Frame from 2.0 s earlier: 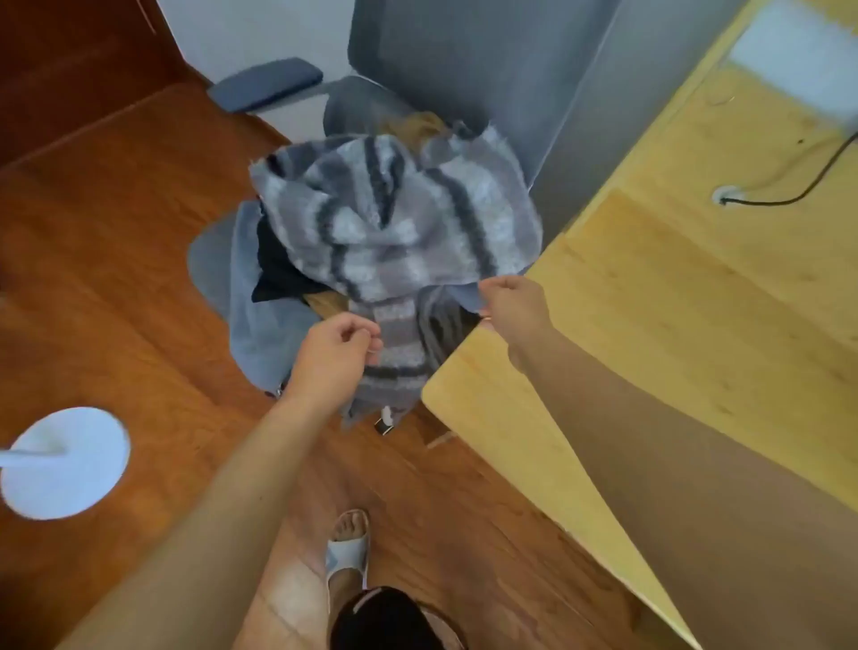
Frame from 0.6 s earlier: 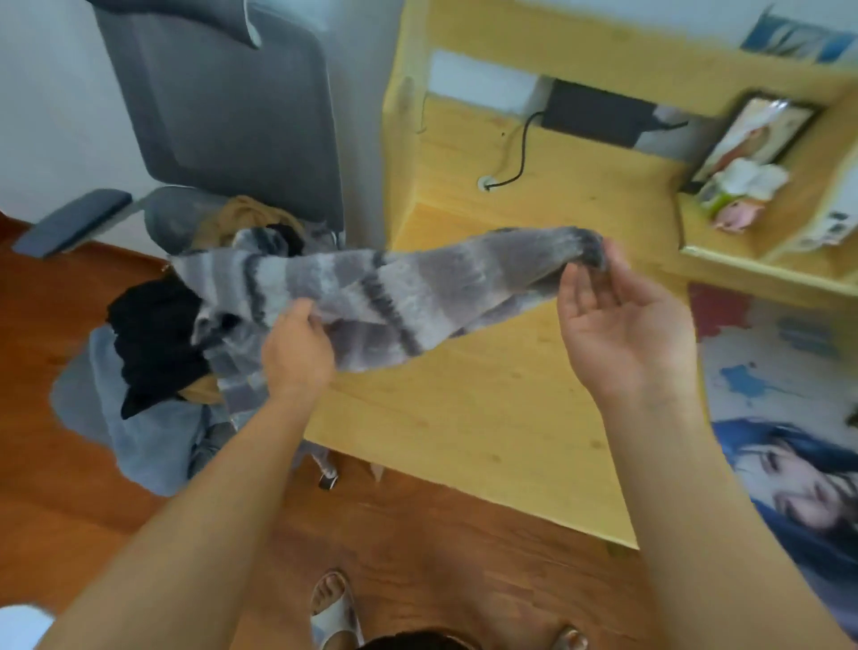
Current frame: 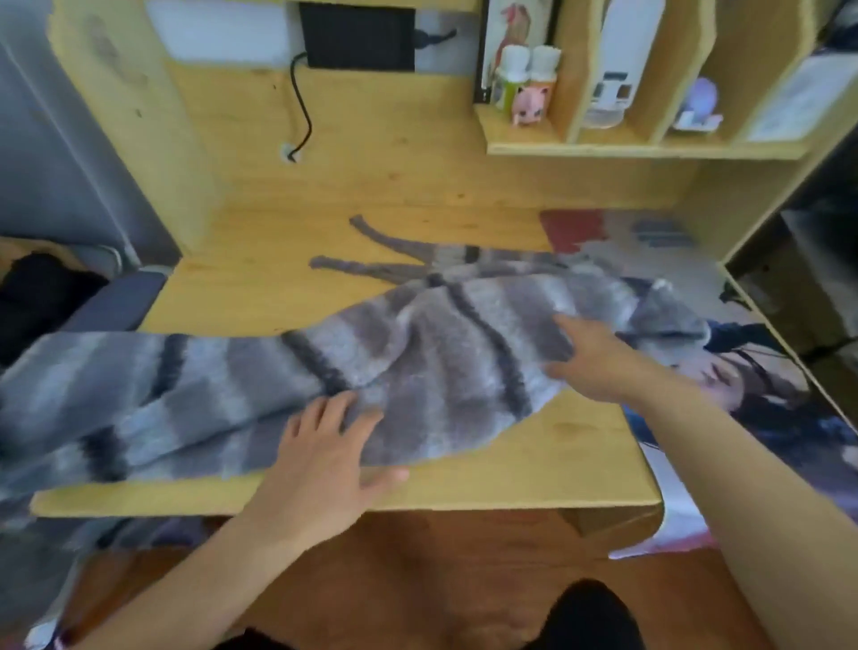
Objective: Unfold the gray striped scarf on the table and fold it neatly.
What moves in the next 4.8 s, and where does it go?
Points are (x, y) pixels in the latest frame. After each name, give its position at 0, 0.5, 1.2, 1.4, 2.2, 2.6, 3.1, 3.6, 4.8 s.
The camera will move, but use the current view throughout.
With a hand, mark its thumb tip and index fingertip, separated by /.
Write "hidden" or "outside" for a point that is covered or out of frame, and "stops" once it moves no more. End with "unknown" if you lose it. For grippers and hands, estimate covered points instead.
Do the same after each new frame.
gray striped scarf: (382, 375) (392, 379) (386, 353) (368, 338) (379, 391) (402, 421) (312, 450) (267, 97) (329, 405)
left hand: (398, 463)/(372, 417) (177, 417)/(190, 401) (275, 419)/(246, 384) (153, 438)/(132, 390) (234, 436)/(231, 403) (194, 502)/(189, 481) (119, 451)/(145, 457) outside (244, 447)/(215, 430)
right hand: (543, 368)/(557, 318) (559, 389)/(556, 378) (467, 397)/(458, 354) (453, 369)/(442, 318) (577, 333)/(587, 309) (513, 389)/(505, 393) (415, 495)/(438, 467) (540, 51)/(529, 37) (616, 444)/(616, 379)

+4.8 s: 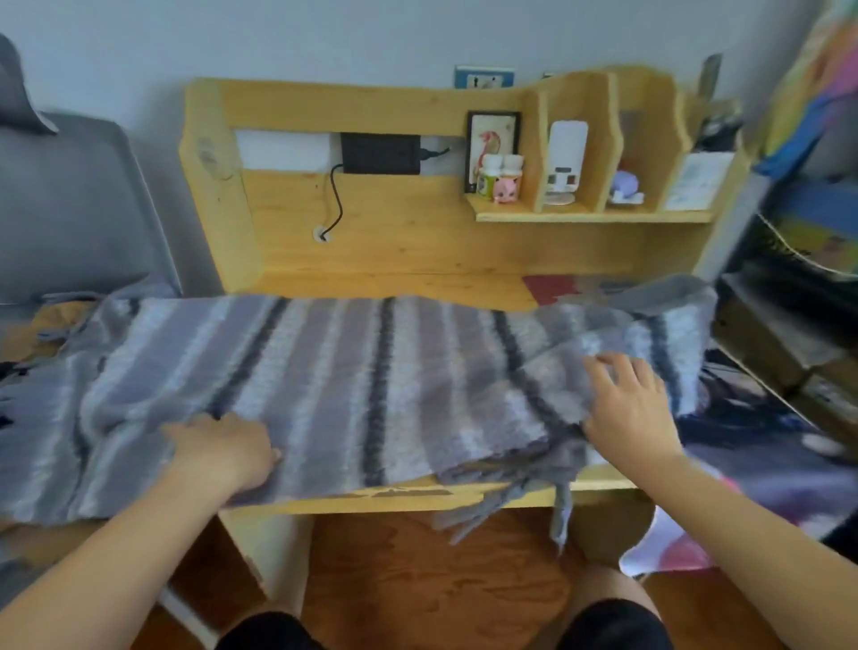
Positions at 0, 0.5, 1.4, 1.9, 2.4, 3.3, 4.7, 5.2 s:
gray striped scarf: (362, 389) (405, 384) (327, 388) (380, 378) (390, 389) (418, 392) (466, 400) (469, 415)
left hand: (284, 439)/(255, 433) (392, 415)/(381, 381) (375, 383)/(369, 382) (377, 373)/(386, 378) (389, 325)/(399, 340) (470, 331)/(492, 334) (452, 382)/(443, 356) (447, 381)/(442, 358)
right hand: (603, 427)/(593, 370) (690, 373)/(705, 364) (478, 425)/(462, 363) (718, 193)/(743, 160) (576, 374)/(585, 373) (719, 247)/(717, 245) (756, 257)/(765, 245) (725, 370)/(742, 363)

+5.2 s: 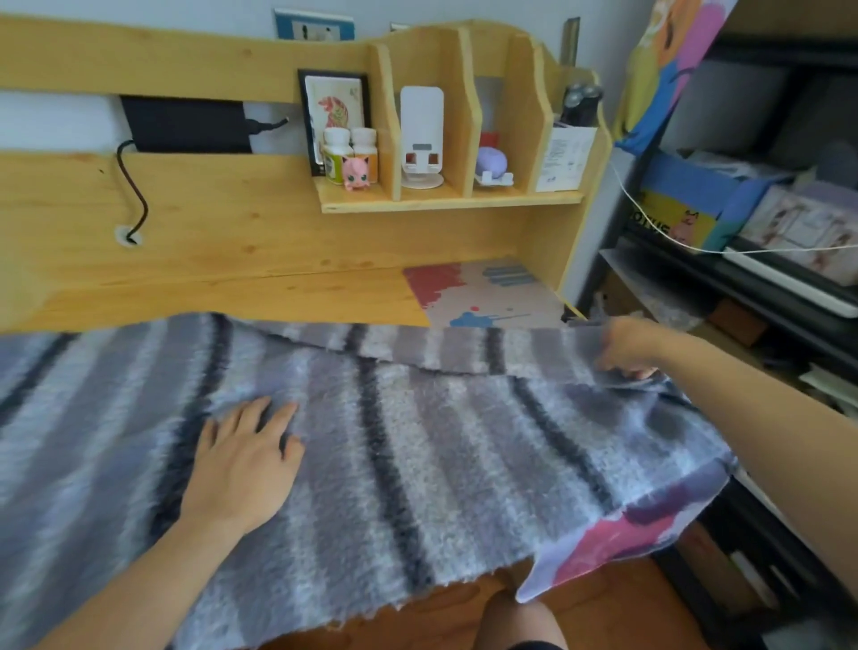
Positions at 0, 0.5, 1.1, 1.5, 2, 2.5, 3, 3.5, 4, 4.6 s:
gray striped scarf: (328, 462) (329, 451) (337, 449) (336, 448) (350, 446) (312, 446) (215, 488) (256, 464) (187, 468) (216, 486)
left hand: (293, 426)/(290, 393) (294, 427)/(290, 397) (294, 432)/(288, 402) (385, 450)/(374, 414) (383, 450)/(374, 413) (386, 452)/(373, 414) (156, 419)/(131, 391) (424, 454)/(394, 403) outside (241, 571)/(228, 495)
right hand: (602, 366)/(617, 355) (562, 277)/(595, 247) (656, 409)/(681, 405) (704, 446)/(695, 470) (773, 480)/(765, 469) (767, 323)/(768, 319) (371, 490)/(354, 477) (464, 430)/(474, 409) (418, 436)/(438, 405) (515, 416)/(542, 416)

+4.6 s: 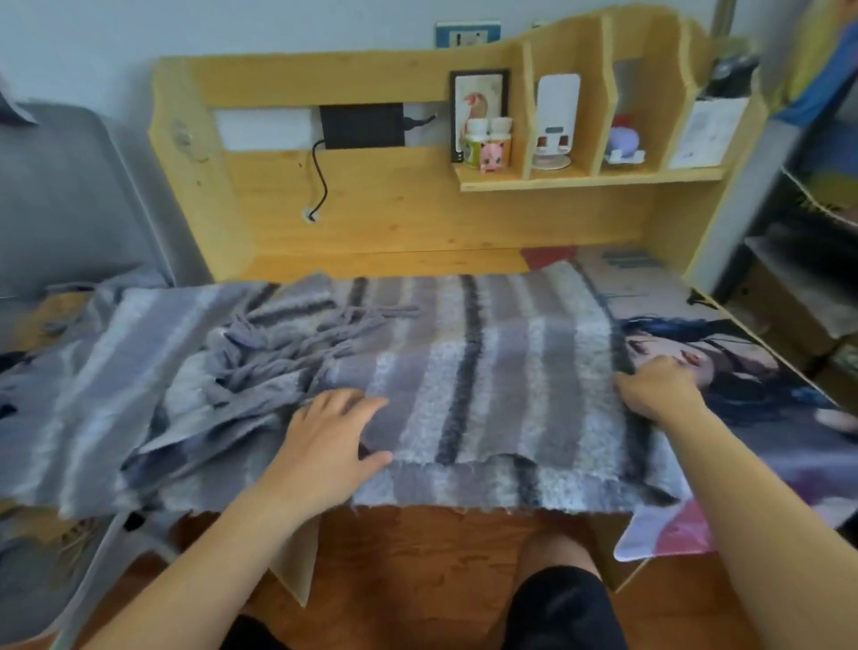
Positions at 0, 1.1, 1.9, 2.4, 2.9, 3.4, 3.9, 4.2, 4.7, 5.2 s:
gray striped scarf: (375, 389) (438, 385) (425, 382) (391, 368) (393, 384) (408, 384) (467, 384) (478, 404) (405, 396) (357, 365)
left hand: (394, 446)/(385, 394) (235, 386)/(225, 404) (306, 280)/(303, 258) (63, 255)/(80, 255) (13, 400)/(2, 358) (382, 388)/(373, 357) (479, 366)/(464, 339) (423, 360)/(410, 341) (242, 401)/(225, 397) (203, 383)/(182, 405)
right hand: (626, 374)/(655, 381) (468, 409)/(466, 361) (492, 391)/(467, 339) (423, 366)/(404, 346) (389, 443)/(361, 422) (573, 368)/(570, 372) (797, 361)/(814, 345) (544, 355)/(544, 324) (337, 338)/(323, 296) (285, 241)/(283, 236)

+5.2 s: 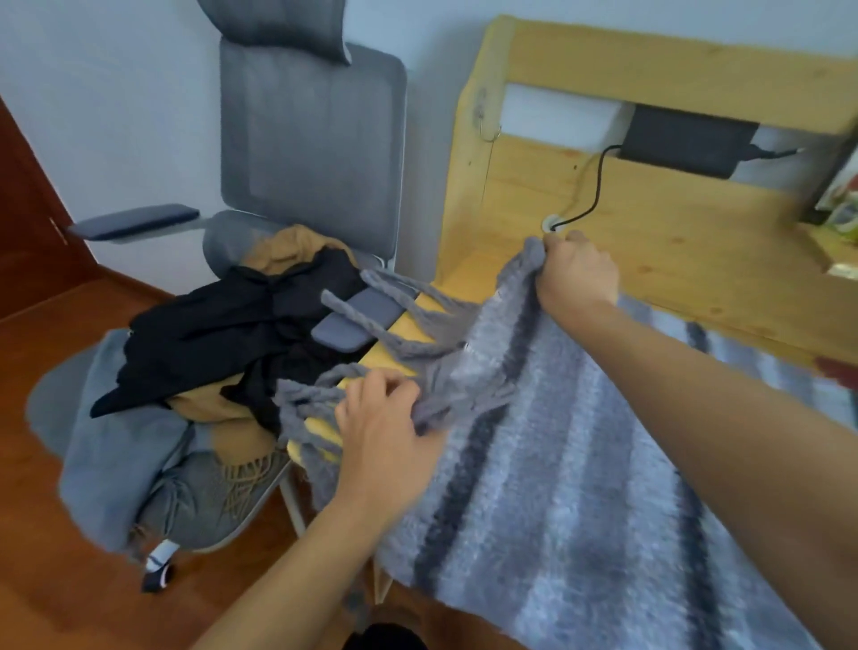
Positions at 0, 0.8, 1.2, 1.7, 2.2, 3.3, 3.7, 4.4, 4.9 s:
gray striped scarf: (623, 469) (596, 483) (634, 507) (633, 508) (628, 504) (587, 512) (606, 492) (677, 523) (668, 483)
left hand: (439, 411)/(414, 429) (391, 385)/(372, 386) (444, 350)/(438, 351) (452, 370)/(475, 339) (382, 281)/(378, 298) (397, 420)/(362, 439) (425, 423)/(412, 383) (435, 418)/(442, 393) (514, 351)/(528, 294)
right hand: (558, 264)/(553, 255) (487, 335)/(494, 302) (499, 349)/(509, 355) (584, 378)/(567, 376) (560, 356)/(546, 377) (486, 297)/(494, 293) (462, 309)/(460, 260) (640, 351)/(647, 331) (687, 403)/(683, 395)

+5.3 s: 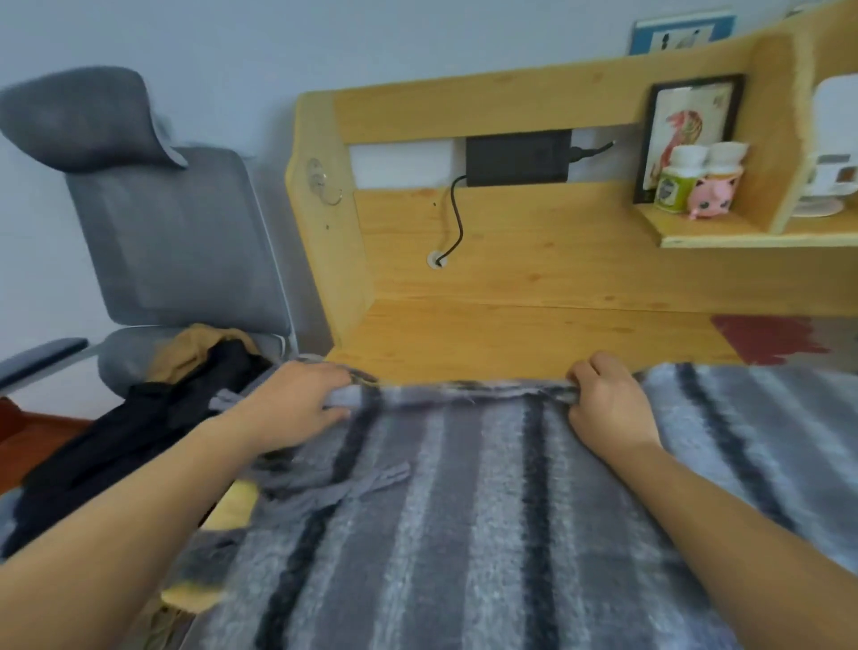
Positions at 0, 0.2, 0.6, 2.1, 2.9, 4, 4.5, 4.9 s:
gray striped scarf: (563, 516) (576, 538) (620, 581) (764, 634) (590, 548) (539, 452) (588, 612) outside
left hand: (351, 411)/(341, 400) (361, 507)/(356, 515) (321, 525)/(312, 539) (434, 524)/(481, 514) (618, 588)/(589, 508) (473, 408)/(463, 371) outside/(541, 593) outside/(509, 612)
right hand: (590, 405)/(582, 390) (588, 410)/(588, 403) (651, 442)/(646, 437) (663, 501)/(679, 445) (656, 455)/(659, 416) (540, 316)/(554, 313) (602, 494)/(568, 482) outside/(711, 585)

